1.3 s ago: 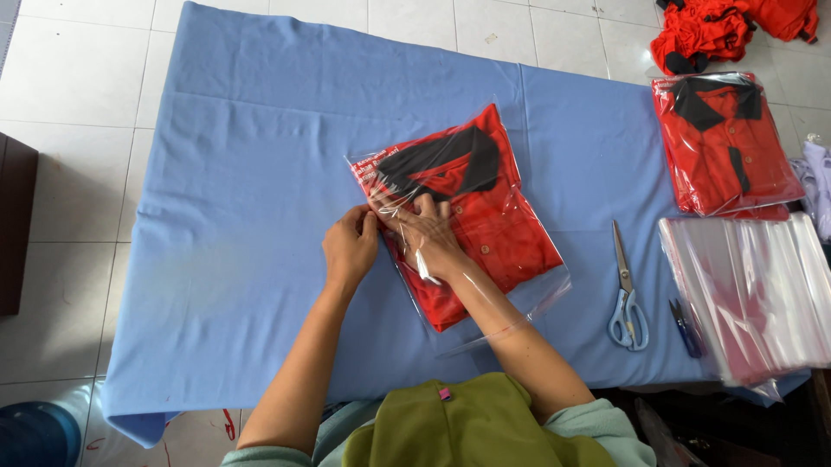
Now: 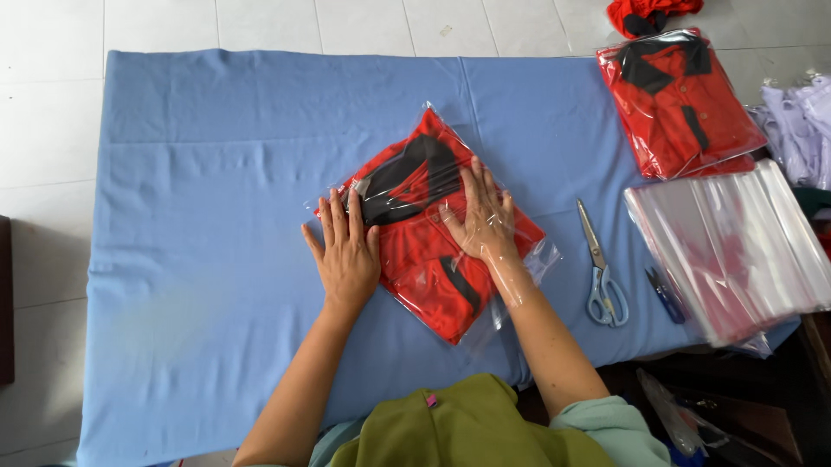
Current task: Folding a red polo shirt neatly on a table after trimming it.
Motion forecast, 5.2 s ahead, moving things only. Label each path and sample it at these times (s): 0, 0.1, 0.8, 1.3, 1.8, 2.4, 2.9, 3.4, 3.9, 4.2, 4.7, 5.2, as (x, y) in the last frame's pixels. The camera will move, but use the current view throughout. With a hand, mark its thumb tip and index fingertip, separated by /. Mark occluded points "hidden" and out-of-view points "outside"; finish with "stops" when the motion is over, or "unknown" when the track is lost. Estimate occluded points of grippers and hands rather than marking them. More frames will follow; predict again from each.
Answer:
red polo shirt in clear plastic bag: (430, 223) (430, 221) (433, 231) (438, 228) (398, 190) (395, 179) (401, 186) (396, 182) stops
left hand: (376, 233)/(353, 199) (377, 233)/(354, 198) (398, 294)/(384, 256) (397, 248)/(397, 262) (492, 249)/(482, 196) (429, 259)/(443, 219) (432, 262)/(443, 226) (426, 257)/(426, 218) stops
right hand: (443, 217)/(464, 174) (444, 218)/(464, 176) (528, 318)/(537, 278) (467, 329)/(452, 294) (498, 273)/(470, 276) (439, 304)/(443, 290) (433, 305)/(436, 295) (441, 301)/(434, 291) (441, 303)/(435, 293) (449, 304)/(439, 301) (449, 313)/(432, 294) (442, 306)/(434, 293)

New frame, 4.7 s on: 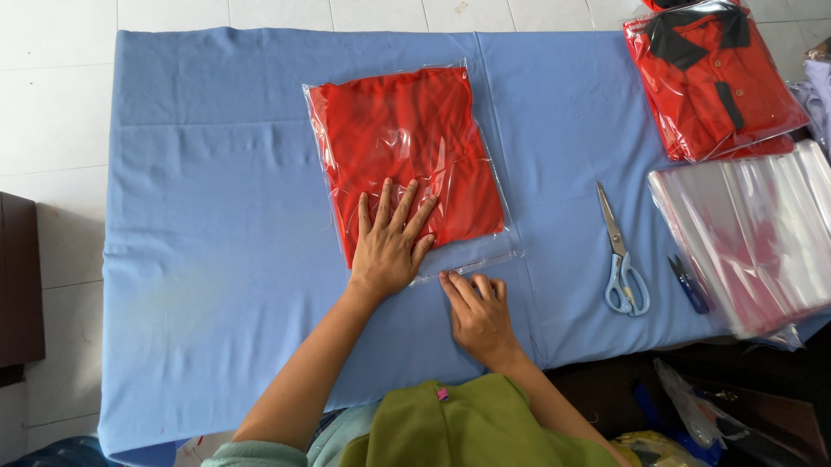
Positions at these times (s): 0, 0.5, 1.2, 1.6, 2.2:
right hand: (459, 301)/(442, 280) (452, 293)/(443, 280) (444, 284)/(443, 281) (442, 280)/(445, 285) (561, 440)/(564, 443)

